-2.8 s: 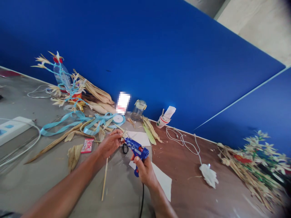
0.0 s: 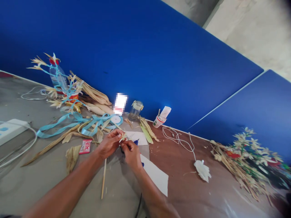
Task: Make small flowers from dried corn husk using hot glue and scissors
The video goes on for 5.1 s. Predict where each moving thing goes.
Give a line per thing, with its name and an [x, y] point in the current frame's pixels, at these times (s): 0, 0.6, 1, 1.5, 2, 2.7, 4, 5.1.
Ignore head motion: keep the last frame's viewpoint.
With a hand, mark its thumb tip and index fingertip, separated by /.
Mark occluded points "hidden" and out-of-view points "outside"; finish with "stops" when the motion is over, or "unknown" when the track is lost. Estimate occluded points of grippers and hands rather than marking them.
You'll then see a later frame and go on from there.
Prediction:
small corn husk flower on a stem: [123, 137] [127, 135] [127, 135] [128, 135] [128, 136] [129, 138] [130, 139] [130, 140]
left hand: [122, 136]/[122, 135] [129, 139]/[128, 135] [128, 139]/[128, 138] [127, 139]/[128, 141] [128, 140]/[127, 146] [129, 140]/[127, 147] [131, 144]/[129, 150] [130, 144]/[132, 147]
right hand: [123, 144]/[121, 146] [129, 140]/[126, 141] [133, 139]/[131, 136] [134, 134]/[132, 134] [133, 135]/[128, 133] [140, 132]/[134, 129] [135, 138]/[128, 137] [138, 134]/[134, 133]

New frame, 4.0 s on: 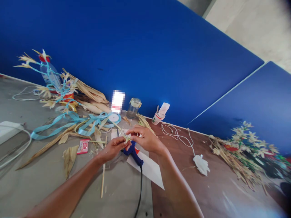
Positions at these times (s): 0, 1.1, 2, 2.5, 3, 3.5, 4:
right hand: [132, 137]/[125, 135] [136, 133]/[132, 131] [149, 117]/[148, 125] [126, 135]/[131, 140] [131, 136]/[130, 142] [130, 139]/[131, 142] [135, 124]/[133, 122]

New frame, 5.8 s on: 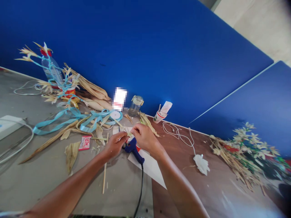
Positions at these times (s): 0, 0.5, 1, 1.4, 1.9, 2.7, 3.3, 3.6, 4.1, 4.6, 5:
left hand: [128, 137]/[126, 143] [129, 138]/[128, 145] [130, 137]/[127, 144] [130, 138]/[127, 145] [130, 138]/[128, 145] [129, 138]/[129, 143] [128, 136]/[127, 142] [127, 133]/[128, 138] [127, 133]/[129, 135] [128, 135]/[130, 134] [128, 134]/[127, 134]
right hand: [133, 130]/[133, 135] [136, 133]/[131, 136] [140, 123]/[135, 123] [131, 130]/[132, 133] [132, 131]/[132, 136] [152, 116]/[148, 115] [154, 124]/[152, 135] [145, 134]/[144, 130] [137, 137]/[134, 135] [133, 139]/[131, 144] [136, 140]/[134, 143]

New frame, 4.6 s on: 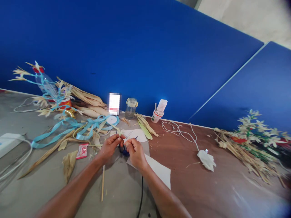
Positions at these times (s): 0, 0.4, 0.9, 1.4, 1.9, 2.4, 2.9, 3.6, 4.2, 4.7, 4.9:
small corn husk flower on a stem: [122, 135] [123, 136] [123, 137] [123, 135] [122, 135] [123, 134] [123, 135] [122, 136] [121, 135] [112, 130] [113, 130]
left hand: [122, 138]/[125, 138] [122, 138]/[121, 138] [122, 138]/[122, 139] [122, 139]/[121, 137] [123, 139]/[122, 139] [123, 139]/[123, 139] [122, 139]/[122, 139] [122, 138]/[122, 135] [122, 139]/[122, 137] [113, 132]/[111, 131] [114, 132]/[112, 131]
right hand: [127, 142]/[125, 147] [130, 143]/[128, 146] [129, 143]/[126, 144] [131, 140]/[128, 139] [122, 139]/[124, 139] [123, 137]/[124, 137] [122, 138]/[122, 139] [121, 138]/[121, 139] [121, 138]/[122, 141] [136, 130]/[135, 128] [135, 132]/[132, 132]

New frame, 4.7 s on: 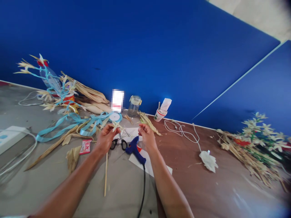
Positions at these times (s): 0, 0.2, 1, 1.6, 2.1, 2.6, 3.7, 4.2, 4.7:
left hand: [117, 129]/[115, 128] [118, 129]/[116, 128] [121, 132]/[120, 131] [122, 133]/[121, 133] unknown
right hand: [139, 128]/[138, 126] [138, 130]/[135, 130] [135, 133]/[132, 134] [135, 134]/[131, 134] [132, 132]/[129, 135] [131, 133]/[131, 134] [126, 139]/[122, 139] [127, 132]/[127, 135] [128, 132]/[125, 133]

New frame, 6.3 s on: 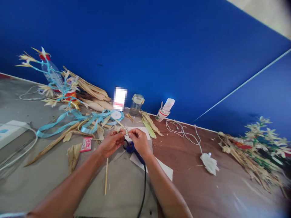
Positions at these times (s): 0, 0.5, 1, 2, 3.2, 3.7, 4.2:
blue hot glue gun: [132, 148] [132, 148] [132, 148] [132, 148] [132, 148] [135, 149] [144, 146]
right hand: [131, 133]/[129, 134] [130, 134]/[127, 135] [132, 136]/[128, 137] [130, 133]/[130, 136] [136, 144]/[134, 140] [134, 154]/[139, 146] [142, 146]/[141, 144]

